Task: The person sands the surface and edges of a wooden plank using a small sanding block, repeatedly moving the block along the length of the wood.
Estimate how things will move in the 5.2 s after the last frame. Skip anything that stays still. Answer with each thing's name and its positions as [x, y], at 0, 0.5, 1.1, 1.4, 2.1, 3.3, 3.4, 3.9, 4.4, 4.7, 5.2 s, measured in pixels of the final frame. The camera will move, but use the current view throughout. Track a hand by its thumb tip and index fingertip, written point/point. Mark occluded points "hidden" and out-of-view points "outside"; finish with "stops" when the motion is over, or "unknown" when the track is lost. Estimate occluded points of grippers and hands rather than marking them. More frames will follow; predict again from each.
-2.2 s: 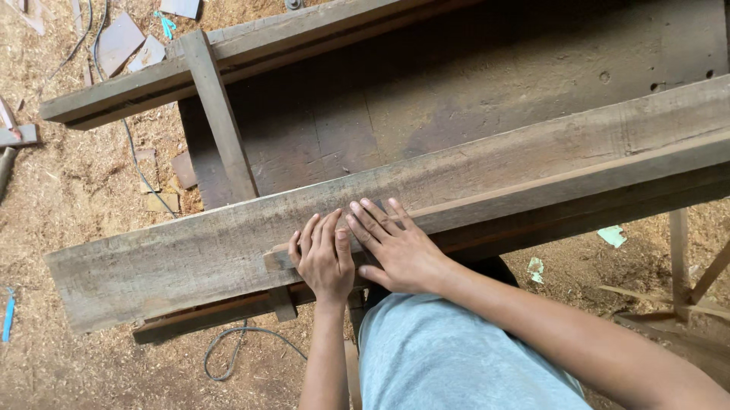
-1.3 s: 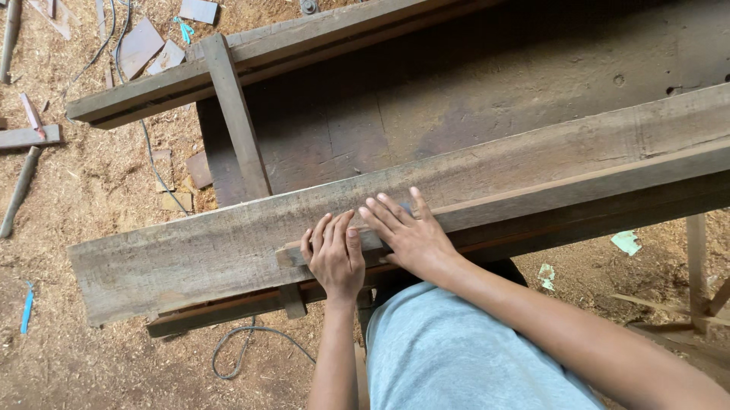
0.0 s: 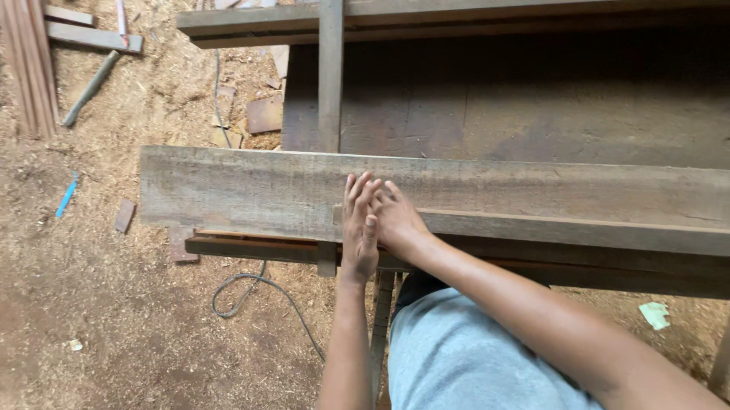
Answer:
long narrow wooden strip: [644, 237] [658, 237] [675, 242] [673, 241] [684, 246] [703, 243] [697, 242] [688, 242] [676, 241] [682, 240] [706, 240]
small dark sanding block: [386, 207] [413, 217] [502, 229] [504, 229] [546, 234] [627, 235] [665, 236] [687, 233] [693, 238] [727, 238] outside
left hand: [369, 215]/[379, 180] [389, 207]/[390, 182] [436, 213]/[428, 194] [479, 227]/[475, 205] [498, 218]/[496, 197] [539, 207]/[524, 208] [541, 207]/[526, 208] [552, 213]/[537, 206] [627, 235]/[621, 207] [649, 229]/[633, 206] [673, 222]/[644, 218]
right hand: [369, 230]/[358, 198] [407, 245]/[402, 202] [479, 255]/[483, 204] [505, 248]/[491, 201] [515, 228]/[523, 216] [590, 243]/[606, 206] [609, 239]/[625, 204] [630, 235]/[654, 195] [655, 235]/[664, 198] [674, 242]/[689, 205] [699, 250]/[709, 210]

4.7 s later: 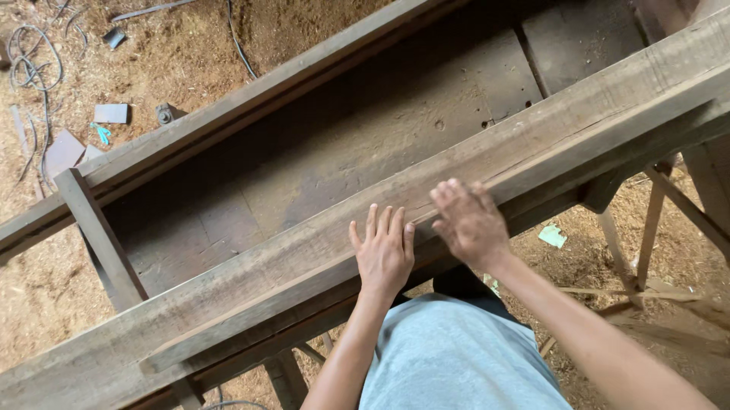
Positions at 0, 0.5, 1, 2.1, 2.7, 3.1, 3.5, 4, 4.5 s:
long narrow wooden strip: [445, 216] [455, 210] [451, 214] [472, 205] [466, 210] [490, 196] [479, 186] [472, 192] [470, 188]
small dark sanding block: [460, 205] [468, 199] [528, 169] [560, 146] [622, 124] [647, 111] [667, 83] [697, 65] [680, 76]
left hand: [409, 226]/[399, 209] [422, 212]/[412, 214] [451, 202]/[443, 197] [513, 165]/[498, 169] [566, 145]/[544, 145] [634, 115]/[609, 115] [619, 89]/[605, 117] [608, 87]/[596, 117] [607, 89]/[595, 116]
right hand: [428, 228]/[428, 191] [449, 223]/[447, 185] [486, 186]/[493, 150] [546, 195]/[539, 139] [604, 181]/[603, 113] [634, 165]/[627, 104] [646, 136]/[646, 72] [664, 132]/[658, 62] [661, 131]/[656, 67]

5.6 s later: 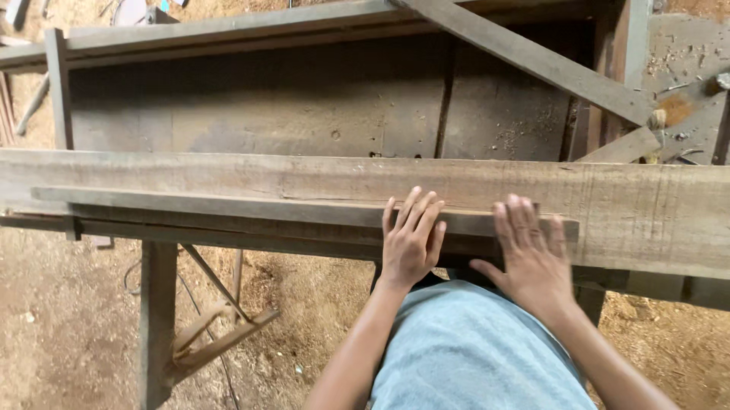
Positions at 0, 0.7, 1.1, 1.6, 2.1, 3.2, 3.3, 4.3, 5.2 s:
long narrow wooden strip: [299, 212] [294, 211] [298, 212] [309, 211] [294, 213] [299, 213] [288, 209] [234, 207] [212, 204]
small dark sanding block: [519, 222] [475, 225] [454, 222] [387, 207] [373, 213] [274, 196] [275, 196] [189, 193] [173, 197]
left hand: [441, 223]/[440, 203] [407, 247]/[412, 192] [377, 245]/[377, 192] [354, 235]/[351, 186] [319, 245]/[297, 188] [274, 227]/[245, 183] [268, 221]/[230, 182] [190, 231]/[163, 180] [158, 227]/[120, 182]
right hand: [467, 265]/[496, 201] [426, 260]/[458, 197] [401, 260]/[433, 198] [374, 258]/[377, 194] [329, 245]/[351, 185] [270, 244]/[257, 186] [277, 245]/[265, 191] [180, 237]/[179, 186] [157, 241]/[155, 194]

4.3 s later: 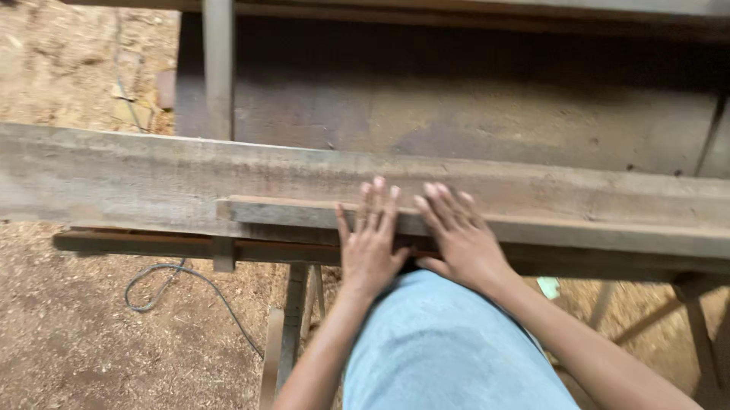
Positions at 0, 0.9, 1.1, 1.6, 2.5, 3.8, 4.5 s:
long narrow wooden strip: [559, 235] [531, 231] [528, 231] [531, 233] [545, 232] [571, 232] [569, 235]
small dark sanding block: [445, 210] [394, 211] [351, 203] [335, 208] [421, 220] [562, 229] [573, 232]
left hand: [412, 254]/[392, 189] [339, 246]/[310, 189] [332, 237]/[305, 188] [306, 239]/[278, 188] [359, 228]/[343, 193] [511, 240]/[504, 204] [521, 241]/[511, 208]
right hand: [425, 266]/[431, 199] [368, 268]/[357, 205] [353, 268]/[336, 202] [330, 250]/[300, 202] [392, 276]/[395, 209] [510, 271]/[550, 206] [525, 259]/[576, 211]

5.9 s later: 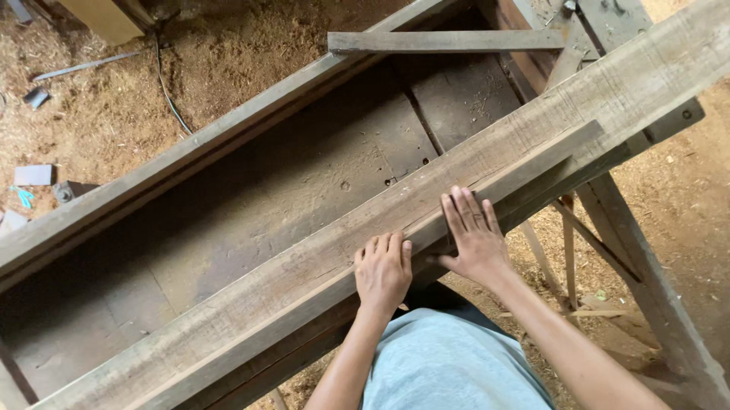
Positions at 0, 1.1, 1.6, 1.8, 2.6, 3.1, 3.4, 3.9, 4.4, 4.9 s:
long narrow wooden strip: [359, 271] [375, 260] [385, 252] [388, 252] [394, 249] [402, 247] [399, 250] [390, 256] stops
small dark sanding block: [465, 212] [513, 169] [511, 171] [529, 155] [561, 147] [557, 149] [545, 149] [560, 136] [553, 145] [553, 141]
left hand: [407, 242]/[399, 233] [475, 185]/[463, 190] [472, 183]/[459, 194] [475, 185]/[461, 194] [494, 178]/[480, 178] [515, 159]/[502, 166] [519, 159]/[504, 167] [530, 161]/[506, 169] [527, 160]/[511, 170] [526, 160]/[512, 168]
right hand: [425, 270]/[437, 204] [480, 220]/[494, 155] [489, 217]/[495, 154] [501, 207]/[508, 147] [521, 190]/[538, 128] [525, 197]/[536, 137] [525, 194]/[525, 138] [534, 183]/[538, 125] [535, 188]/[533, 133] [544, 187]/[532, 125]

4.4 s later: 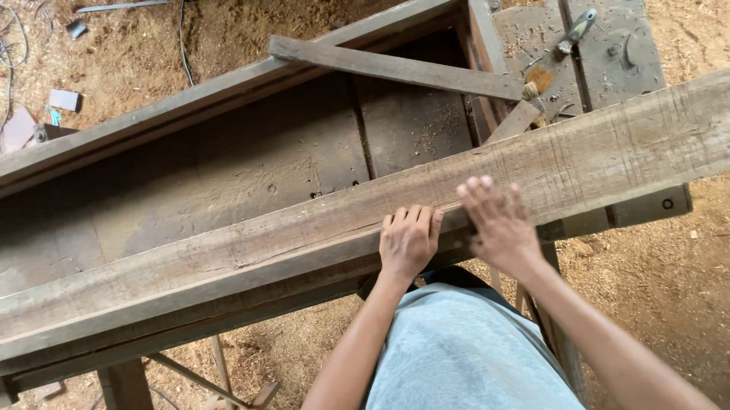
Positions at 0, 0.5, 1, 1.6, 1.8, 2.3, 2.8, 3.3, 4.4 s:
small dark sanding block: [485, 203] [479, 200] [483, 200] [486, 203] [478, 201] [486, 207] [478, 200] [474, 203] [437, 214]
left hand: [441, 214]/[430, 217] [438, 214]/[429, 216] [439, 214]/[429, 216] [437, 213]/[429, 215] [438, 213]/[427, 217] [438, 213]/[428, 217] [438, 213]/[430, 216] [438, 211]/[427, 216] [403, 246]/[410, 211]
right hand: [454, 241]/[468, 184] [457, 244]/[462, 177] [481, 236]/[471, 183] [469, 235]/[469, 172] [471, 237]/[466, 183] [462, 252]/[464, 179] [470, 243]/[465, 181] [456, 248]/[452, 186] [427, 252]/[433, 192]

